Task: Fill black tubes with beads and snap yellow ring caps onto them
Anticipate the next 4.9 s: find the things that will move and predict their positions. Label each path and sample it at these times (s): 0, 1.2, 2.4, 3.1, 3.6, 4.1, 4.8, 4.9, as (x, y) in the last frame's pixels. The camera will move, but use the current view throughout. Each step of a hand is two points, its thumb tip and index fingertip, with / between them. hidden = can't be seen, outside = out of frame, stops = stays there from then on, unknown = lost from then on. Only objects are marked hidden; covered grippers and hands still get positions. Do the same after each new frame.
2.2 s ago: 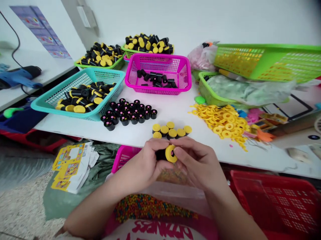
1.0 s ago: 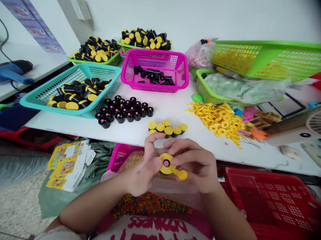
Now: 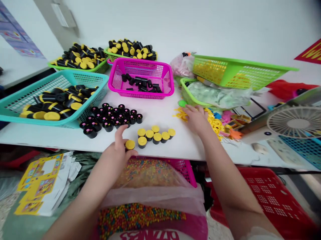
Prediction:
black tube: (129, 148) (141, 142) stops
yellow ring cap: (130, 144) (140, 138) stops
black tube: hidden hidden (147, 168) (148, 169) (153, 178) (138, 151) (139, 146) (139, 146)
yellow ring cap: hidden (149, 141) (149, 156) (144, 157) (153, 166) (137, 147) (140, 141) (140, 141)
left hand: (134, 148)/(125, 128) (128, 128)/(123, 122) (140, 149)/(145, 140) (143, 146)/(148, 147) (138, 160)/(150, 151) (141, 154)/(125, 137) (124, 131)/(123, 122) (117, 128)/(117, 122)
right hand: (188, 116)/(181, 110) (156, 140)/(154, 136) (145, 174)/(146, 156) (152, 164)/(160, 143) (149, 175)/(149, 163) (182, 132)/(184, 125) (191, 129)/(192, 120) (187, 129)/(187, 120)

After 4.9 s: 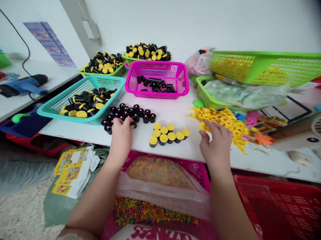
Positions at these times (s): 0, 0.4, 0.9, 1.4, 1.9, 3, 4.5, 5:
black tube: (132, 124) (141, 128) (157, 157) (158, 165) (166, 182) hidden hidden hidden
yellow ring cap: (203, 126) (189, 134) (163, 151) (161, 161) (165, 170) hidden hidden (152, 141)
black tube: hidden hidden hidden hidden hidden hidden (156, 132) (153, 157)
yellow ring cap: hidden hidden hidden hidden hidden hidden (171, 148) (162, 158)
left hand: (132, 126)/(132, 120) (143, 133)/(141, 131) (159, 161)/(166, 149) (156, 164)/(155, 152) (163, 161)/(165, 155) unknown
right hand: (203, 130)/(203, 120) (191, 141)/(192, 126) (171, 160)/(163, 150) (164, 180)/(162, 165) (175, 176)/(167, 166) (206, 137)/(209, 130) (172, 155)/(172, 147) (178, 167)/(165, 161)

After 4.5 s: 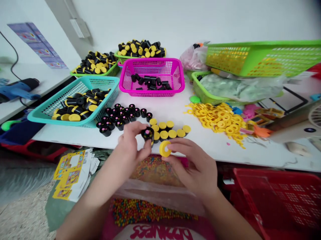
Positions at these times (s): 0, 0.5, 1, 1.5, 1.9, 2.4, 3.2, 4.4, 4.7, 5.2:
black tube: (147, 134) (140, 163) (152, 174) hidden (168, 178) (182, 148) (181, 150) hidden hidden hidden
yellow ring cap: (166, 149) (157, 160) (158, 161) (163, 172) (172, 175) (178, 143) stops
black tube: hidden (149, 118) (149, 118) (149, 118) (149, 118) (149, 117) (160, 153) (160, 170) (161, 173) (162, 173)
left hand: (149, 140)/(146, 128) (157, 171)/(158, 157) (156, 151)/(155, 145) unknown
right hand: (168, 155)/(167, 147) (175, 167)/(159, 163) (169, 171)/(159, 160) (173, 179)/(168, 158) (169, 175)/(162, 155) (179, 143)/(177, 144) (228, 129)/(223, 126) (156, 181)/(159, 159) (164, 172)/(161, 161) (166, 175)/(188, 161)

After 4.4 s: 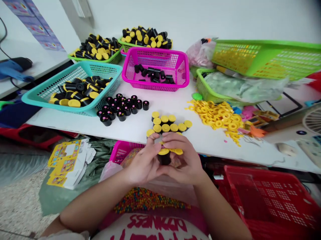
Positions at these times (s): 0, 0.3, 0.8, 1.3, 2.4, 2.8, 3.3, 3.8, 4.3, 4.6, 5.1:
bunch of yellow-capped black tubes: (171, 125) (171, 125) (171, 125) (171, 125) (175, 120) stops
black tube: (146, 105) (146, 105) (146, 105) (146, 105) (146, 105) (146, 105) (145, 105) (170, 138) (162, 146) (166, 159) (167, 154)
yellow ring cap: hidden hidden hidden hidden hidden hidden hidden (186, 135) (167, 144) (167, 150) (168, 145)
left hand: (161, 142)/(159, 138) (166, 143)/(166, 143) (159, 149)/(160, 143) (164, 159)/(161, 145) (180, 140)/(171, 108) (157, 105)/(155, 93) (147, 107)/(145, 103) (176, 147)/(171, 134) (167, 152)/(166, 142) (164, 142)/(161, 142) (163, 138)/(162, 140)
right hand: (159, 169)/(164, 148) (166, 161)/(166, 150) (169, 164)/(194, 151) (160, 162)/(163, 151) (187, 117)/(188, 105) (207, 121)/(215, 113) (202, 127)/(198, 123) (201, 127)/(196, 125) (176, 159)/(174, 157) (163, 166)/(169, 149) (167, 158)/(168, 145)

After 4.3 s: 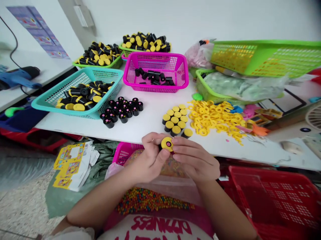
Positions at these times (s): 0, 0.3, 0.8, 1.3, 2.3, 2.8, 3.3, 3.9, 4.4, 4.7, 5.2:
black tube: (162, 145) (167, 158) (167, 154) (169, 148) (167, 134) stops
yellow ring cap: (168, 144) (168, 150) (168, 144) (170, 147) (167, 130) stops
black tube: hidden hidden hidden hidden (136, 111) (153, 133) (164, 152) (163, 156) (171, 164) (166, 162) (153, 139)
yellow ring cap: hidden hidden hidden hidden (212, 124) (181, 137) (168, 146) (164, 149) (170, 153) (168, 160) (155, 136)
left hand: (167, 151)/(166, 142) (165, 141)/(162, 143) (163, 138)/(163, 140) (168, 151)/(173, 147) (138, 113)/(134, 107) (156, 137)/(155, 125) (167, 159)/(169, 145) (163, 144)/(161, 136) (164, 150)/(165, 139) (167, 162)/(175, 157) (158, 143)/(154, 126)
right hand: (176, 158)/(174, 156) (164, 165)/(169, 148) (168, 157)/(168, 145) (169, 149)/(163, 139) (208, 122)/(208, 120) (183, 144)/(185, 139) (177, 157)/(174, 150) (169, 159)/(165, 151) (172, 168)/(170, 151) (172, 167)/(163, 144) (190, 132)/(191, 121)

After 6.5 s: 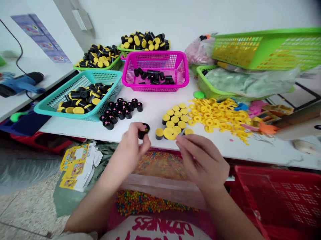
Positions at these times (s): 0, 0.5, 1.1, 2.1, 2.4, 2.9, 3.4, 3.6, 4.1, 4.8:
black tube: (143, 131) (159, 157) (163, 166) (167, 163) (166, 164) (147, 138) hidden hidden hidden hidden
yellow ring cap: (171, 133) (162, 154) (164, 156) (170, 162) (172, 166) (147, 134) hidden hidden hidden hidden
black tube: hidden hidden hidden hidden hidden hidden (128, 115) (128, 114) (154, 134) (163, 154)
yellow ring cap: hidden hidden hidden hidden hidden (210, 127) (212, 128) (214, 126) (179, 141) (166, 157)
left hand: (146, 137)/(144, 130) (154, 154)/(152, 146) (158, 147)/(156, 146) (173, 174)/(178, 153) (168, 172)/(177, 158) (152, 139)/(146, 122) (130, 118)/(127, 112) (130, 117)/(127, 114) (156, 142)/(157, 135) (166, 163)/(164, 156)
right hand: (183, 146)/(177, 137) (174, 173)/(164, 164) (169, 168)/(164, 159) (174, 171)/(166, 147) (170, 167)/(160, 157) (207, 126)/(210, 123) (215, 126)/(214, 124) (216, 123)/(225, 122) (188, 140)/(198, 137) (173, 155)/(175, 155)

